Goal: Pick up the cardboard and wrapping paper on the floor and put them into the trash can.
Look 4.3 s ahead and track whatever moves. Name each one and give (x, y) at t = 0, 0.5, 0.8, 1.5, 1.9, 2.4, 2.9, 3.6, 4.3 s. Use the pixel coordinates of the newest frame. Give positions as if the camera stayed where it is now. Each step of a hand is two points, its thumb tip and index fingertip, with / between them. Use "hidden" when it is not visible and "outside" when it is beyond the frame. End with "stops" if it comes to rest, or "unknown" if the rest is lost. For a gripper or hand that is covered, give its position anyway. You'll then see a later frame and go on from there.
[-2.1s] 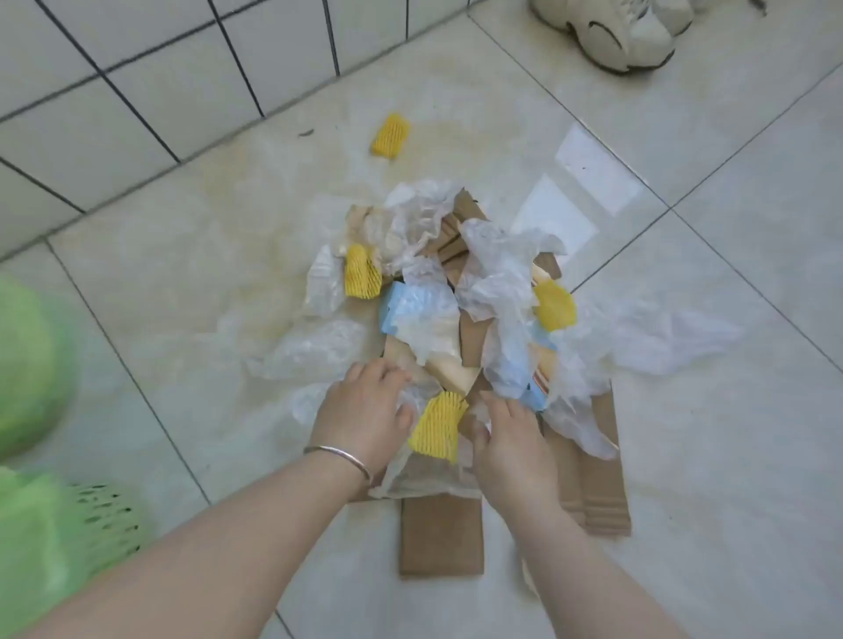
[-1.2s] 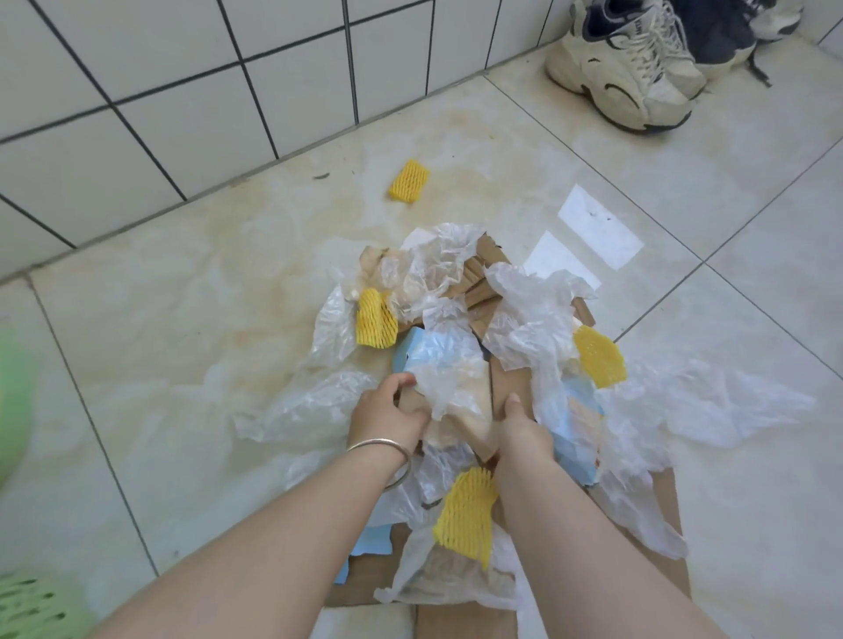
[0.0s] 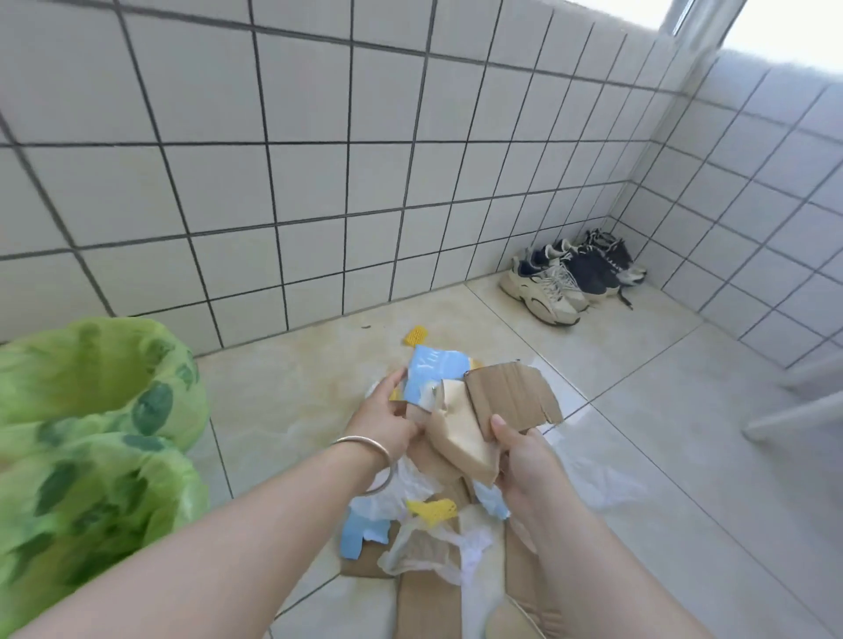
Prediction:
bundle of cardboard, beige and blue paper: (468, 406) (169, 431) (72, 494) (85, 564) stops
cardboard piece with torn blue paper: (366, 543) (366, 543) (366, 543) (366, 543) (366, 543) (366, 543) (366, 543) (373, 535) (384, 497)
folded rectangular cardboard: (429, 593) (429, 593) (429, 593) (429, 593) (429, 593) (429, 593) (429, 593) (424, 600) (471, 536)
yellow foam net: (432, 510) (432, 510) (432, 510) (432, 510) (432, 510) (432, 510) (432, 510) (432, 510) (436, 452)
left hand: (422, 421)/(415, 364) (32, 416)/(82, 450) outside (7, 524)/(38, 494) (232, 505)/(248, 484) (401, 592)/(411, 572) (365, 620)/(366, 610) (381, 529)/(345, 513) (381, 494)/(380, 498)
right hand: (487, 419)/(482, 413) (195, 442)/(206, 436) (74, 524)/(106, 481) (141, 519)/(140, 499) (315, 615)/(292, 612) outside (452, 617)/(467, 599) (434, 565)/(481, 543) (479, 514)/(478, 523)

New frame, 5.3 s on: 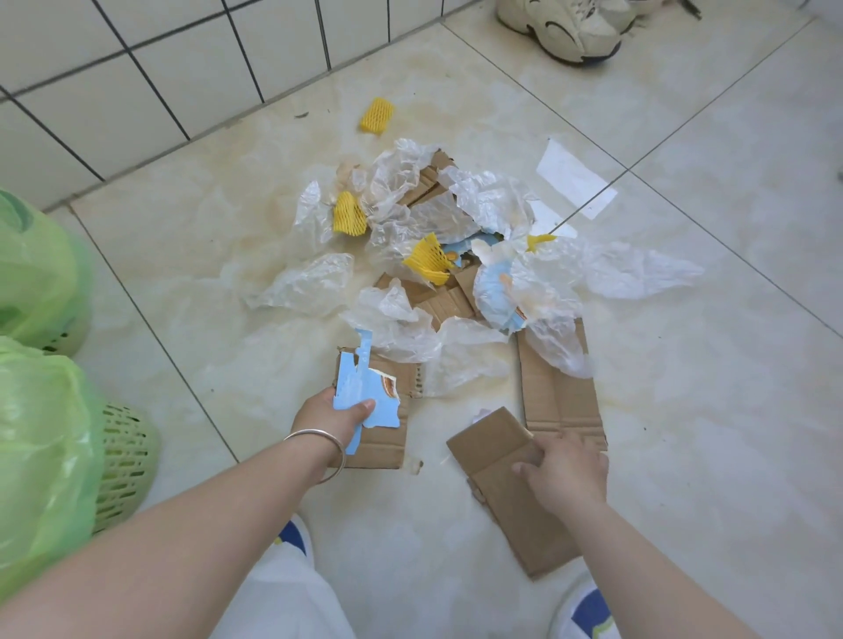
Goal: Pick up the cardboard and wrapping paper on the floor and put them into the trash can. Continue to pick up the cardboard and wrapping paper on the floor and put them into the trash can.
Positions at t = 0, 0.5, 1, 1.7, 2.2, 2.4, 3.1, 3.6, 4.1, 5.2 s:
cardboard piece with torn blue paper: (371, 406) (340, 394) outside outside outside hidden hidden hidden hidden hidden
folded rectangular cardboard: (520, 490) (498, 453) outside outside outside outside outside stops
bunch of corrugated cardboard strips: (428, 300) (428, 300) (428, 300) (428, 300) (428, 300) (428, 300) (428, 300) (428, 300) (440, 306) (463, 312)
blue and white wrapping paper with cardboard scrap: (495, 292) (495, 292) (495, 292) (495, 292) (495, 292) (495, 292) (495, 292) (495, 292) (499, 293) (511, 271)
yellow foam net: (429, 260) (429, 260) (429, 260) (429, 260) (429, 260) (429, 260) (429, 260) (429, 260) (404, 245) (401, 262)
left hand: (371, 397)/(363, 395) (336, 380)/(329, 387) outside outside outside outside (409, 319)/(409, 278) (436, 301)/(446, 290) (435, 281)/(417, 262) (460, 307)/(416, 265)
right hand: (516, 457)/(530, 443) (494, 408)/(487, 386) outside outside outside outside (482, 320)/(469, 323) (490, 306)/(473, 283) (508, 286)/(531, 268) (526, 288)/(522, 276)

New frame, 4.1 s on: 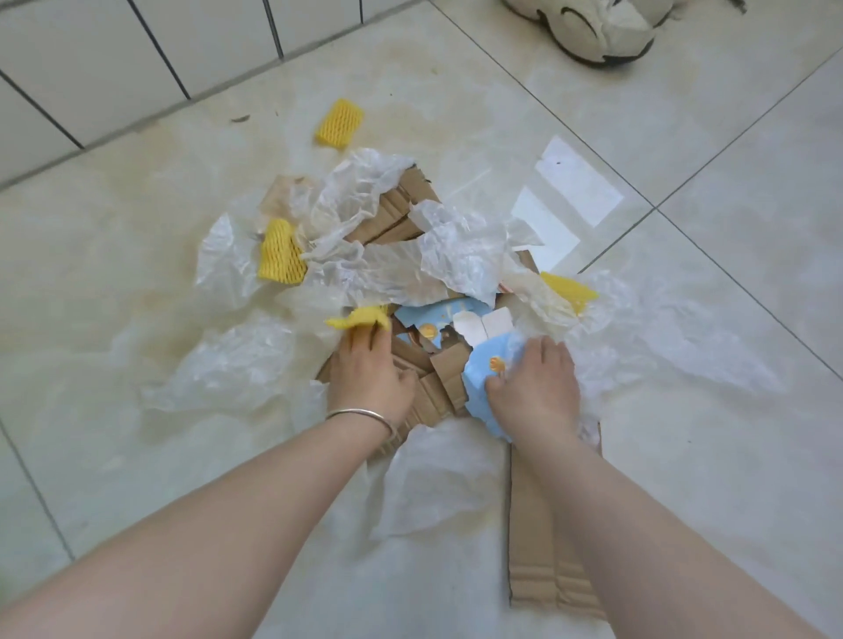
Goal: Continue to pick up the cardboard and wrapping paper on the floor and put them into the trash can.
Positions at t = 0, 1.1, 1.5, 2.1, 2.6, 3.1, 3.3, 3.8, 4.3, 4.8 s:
bunch of corrugated cardboard strips: (408, 395) (438, 411) (439, 409) (436, 444) (461, 445) (452, 418) (427, 382) (66, 453) hidden outside
blue and white wrapping paper with cardboard scrap: (487, 375) (504, 349) (556, 324) (505, 410) (544, 417) (519, 401) (507, 366) (255, 374) hidden hidden
yellow foam net: (361, 318) (358, 337) stops
left hand: (403, 365)/(382, 333) (434, 407)/(378, 342) (413, 401)/(375, 387) (428, 453)/(418, 418) (465, 462)/(439, 418) (457, 419)/(447, 421) (444, 386)/(432, 383) (86, 458)/(18, 440) unknown
right hand: (499, 372)/(530, 344) (522, 379)/(518, 356) (577, 344)/(576, 334) (529, 415)/(525, 411) (558, 415)/(555, 418) (536, 397)/(530, 389) (528, 364)/(529, 376) (273, 371)/(304, 326) unknown

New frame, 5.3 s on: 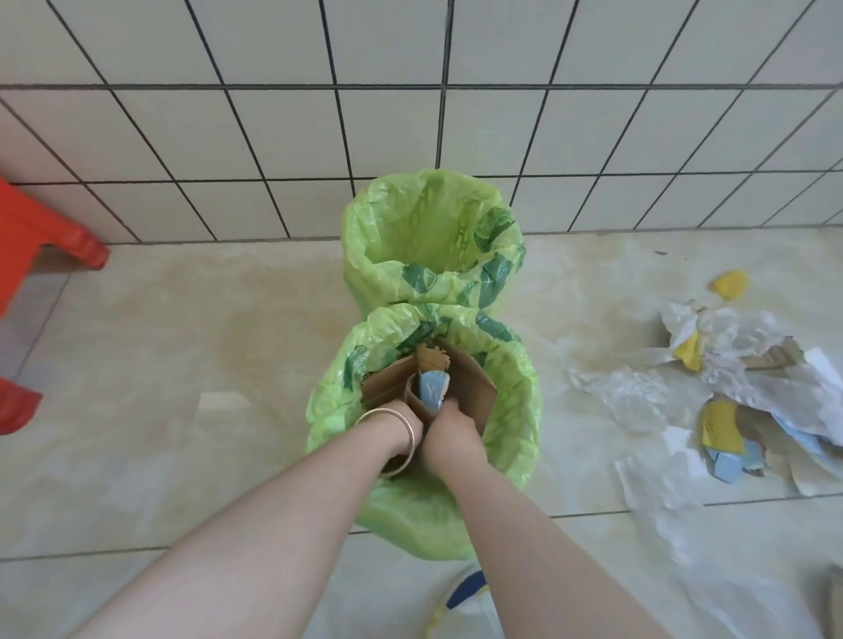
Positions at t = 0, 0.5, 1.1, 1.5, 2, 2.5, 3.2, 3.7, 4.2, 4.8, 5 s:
blue and white wrapping paper with cardboard scrap: (435, 386) (484, 495) hidden hidden hidden hidden hidden hidden hidden hidden hidden
long creased cardboard sheet: outside outside outside outside outside (842, 512) outside outside outside outside outside
torn white and blue paper scraps: (732, 461) (732, 461) (732, 461) (732, 461) (732, 461) (732, 461) (732, 461) (731, 430) (743, 435) (799, 431) (793, 437)
yellow foam net: (722, 427) (722, 427) (722, 427) (722, 427) (722, 427) (733, 421) (751, 411) (696, 410) (713, 435) (737, 470) (733, 479)
left hand: (430, 413)/(423, 421) (548, 384)/(562, 369) outside (819, 558)/(814, 555) (787, 474)/(815, 456) (788, 430)/(780, 429) (768, 430)/(762, 445) (746, 464)/(728, 452) (746, 442)/(728, 433) (780, 433)/(767, 431) (766, 440)/(764, 447)
right hand: (432, 424)/(438, 414) (579, 414)/(559, 402) outside outside (841, 592)/outside (824, 485)/(805, 466) outside outside outside outside outside

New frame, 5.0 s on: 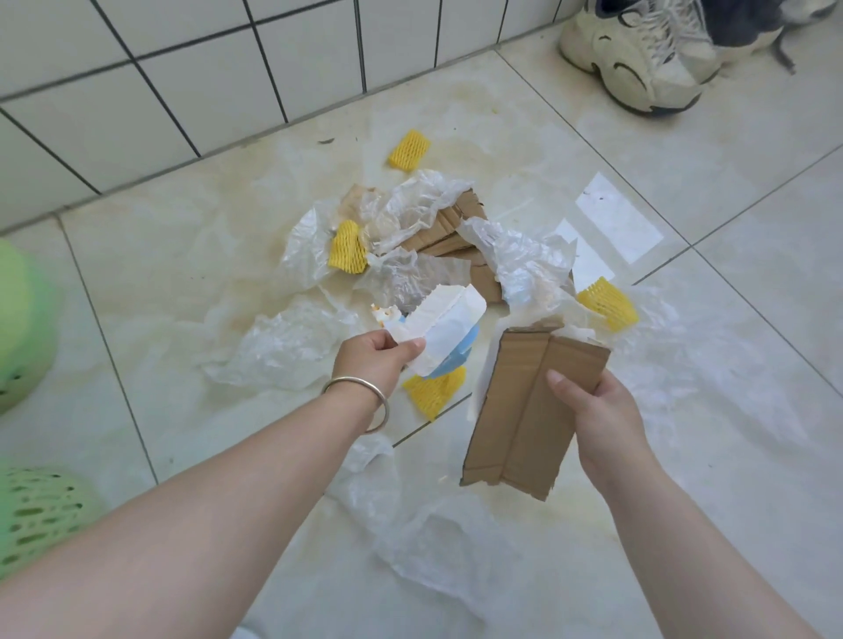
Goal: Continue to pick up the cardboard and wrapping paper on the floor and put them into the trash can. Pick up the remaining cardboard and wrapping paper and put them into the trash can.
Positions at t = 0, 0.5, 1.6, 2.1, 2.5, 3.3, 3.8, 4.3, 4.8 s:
long creased cardboard sheet: (531, 408) (443, 385) hidden outside outside outside hidden hidden hidden
torn white and blue paper scraps: (439, 327) (375, 311) hidden hidden hidden hidden hidden hidden hidden
left hand: (421, 341)/(417, 352) (390, 354)/(412, 331) outside outside outside (382, 344)/(391, 335) (462, 312)/(462, 304) (455, 263)/(460, 248) (446, 266)/(423, 219)
right hand: (545, 370)/(550, 357) (447, 322)/(458, 306) outside outside outside (398, 355)/(382, 352) (510, 328)/(496, 334) (518, 265)/(500, 248) (466, 265)/(481, 240)

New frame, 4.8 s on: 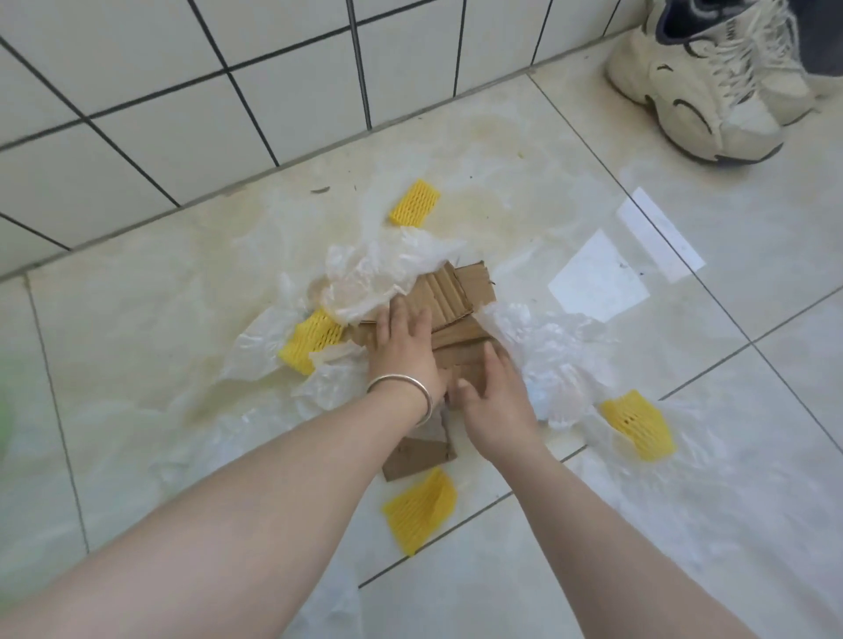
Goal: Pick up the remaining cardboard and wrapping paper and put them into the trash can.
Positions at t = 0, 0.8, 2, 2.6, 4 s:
cardboard strip with printed blue and orange paper: (474, 373) (524, 389) (524, 366) (508, 393) (485, 403)
stack of corrugated and taped cardboard scraps: (419, 445) (419, 445) (417, 445) (413, 377) (354, 370)
yellow foam net: (637, 424) (655, 425) stops
yellow foam net: (311, 341) (230, 347) stops
left hand: (443, 362)/(421, 300) (345, 372)/(334, 312) (417, 474)/(384, 412) (392, 375)/(383, 373) (360, 460)/(293, 411)
right hand: (464, 373)/(487, 334) (574, 387)/(586, 355) (528, 386)/(527, 375) (502, 390)/(505, 389) (472, 412)/(463, 423)

